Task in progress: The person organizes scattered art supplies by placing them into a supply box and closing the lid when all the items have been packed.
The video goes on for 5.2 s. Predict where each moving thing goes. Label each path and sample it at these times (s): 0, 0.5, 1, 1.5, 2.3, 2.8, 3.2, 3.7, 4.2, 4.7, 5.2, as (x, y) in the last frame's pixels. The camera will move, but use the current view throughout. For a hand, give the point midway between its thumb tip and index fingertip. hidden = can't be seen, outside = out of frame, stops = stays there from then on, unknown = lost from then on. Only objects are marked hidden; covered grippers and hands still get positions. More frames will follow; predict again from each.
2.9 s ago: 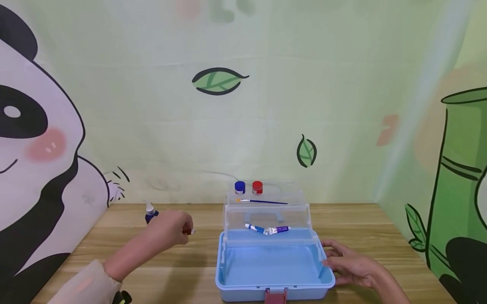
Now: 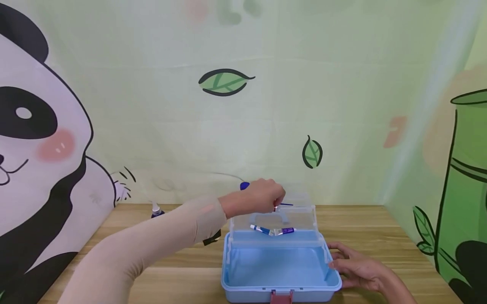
red and white paint tube: (275, 208) (281, 216) (291, 220) (295, 221) (300, 238) stops
left hand: (270, 203) (284, 212) (291, 216) (294, 217) (292, 212) (241, 223) (201, 235) (163, 236) (155, 216) (164, 211) (167, 211)

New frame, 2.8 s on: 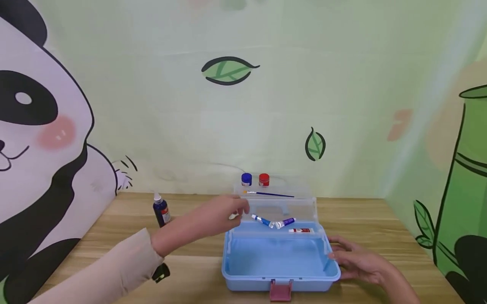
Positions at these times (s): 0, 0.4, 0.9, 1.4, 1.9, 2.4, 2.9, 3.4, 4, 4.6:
dark blue paint bottle with white nozzle: (161, 211) (161, 211) (161, 211) (161, 211) (162, 211) (163, 211) (165, 212) (178, 213) (197, 207) (220, 212)
left hand: (242, 214) (202, 225) (165, 226) (157, 206) (166, 201) (168, 202) (170, 203) (184, 203) (199, 198) (222, 203)

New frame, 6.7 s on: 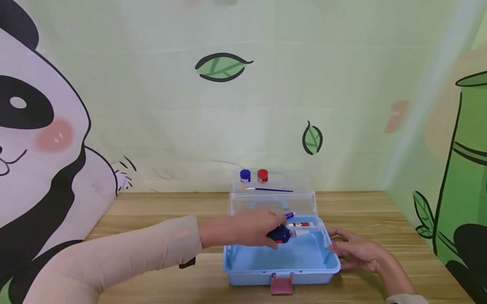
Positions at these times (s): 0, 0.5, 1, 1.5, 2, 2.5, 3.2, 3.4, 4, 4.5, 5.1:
dark blue paint bottle with white nozzle: (273, 234) (269, 253) (268, 264) (267, 264) (267, 265) (264, 257) stops
left hand: (277, 232) (277, 248) (274, 254) (271, 255) (272, 255) (237, 232) (227, 214) stops
right hand: (316, 235) (316, 236) (316, 236) (315, 237) (316, 238) (314, 236) (318, 233) (317, 230) (309, 218) stops

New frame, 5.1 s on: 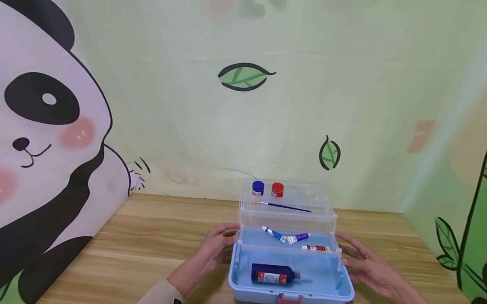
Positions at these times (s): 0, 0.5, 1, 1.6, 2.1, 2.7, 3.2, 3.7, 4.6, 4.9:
left hand: (238, 224) (238, 220) (238, 223) (236, 224) (237, 222) (238, 225) (236, 225) (236, 224) (233, 228) (229, 230)

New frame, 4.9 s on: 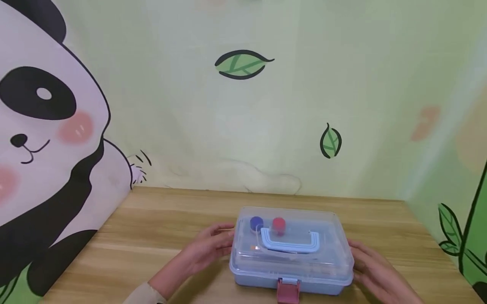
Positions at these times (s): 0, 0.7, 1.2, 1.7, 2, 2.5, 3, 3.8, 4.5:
blue supply box with clear lid: (291, 252) (291, 249) (290, 241) (291, 240) (291, 240) (291, 240) (290, 239) (282, 230) (282, 230)
left hand: (231, 222) (236, 220) (235, 214) (261, 228) (290, 276) (290, 285) (287, 277) (283, 267) (282, 241)

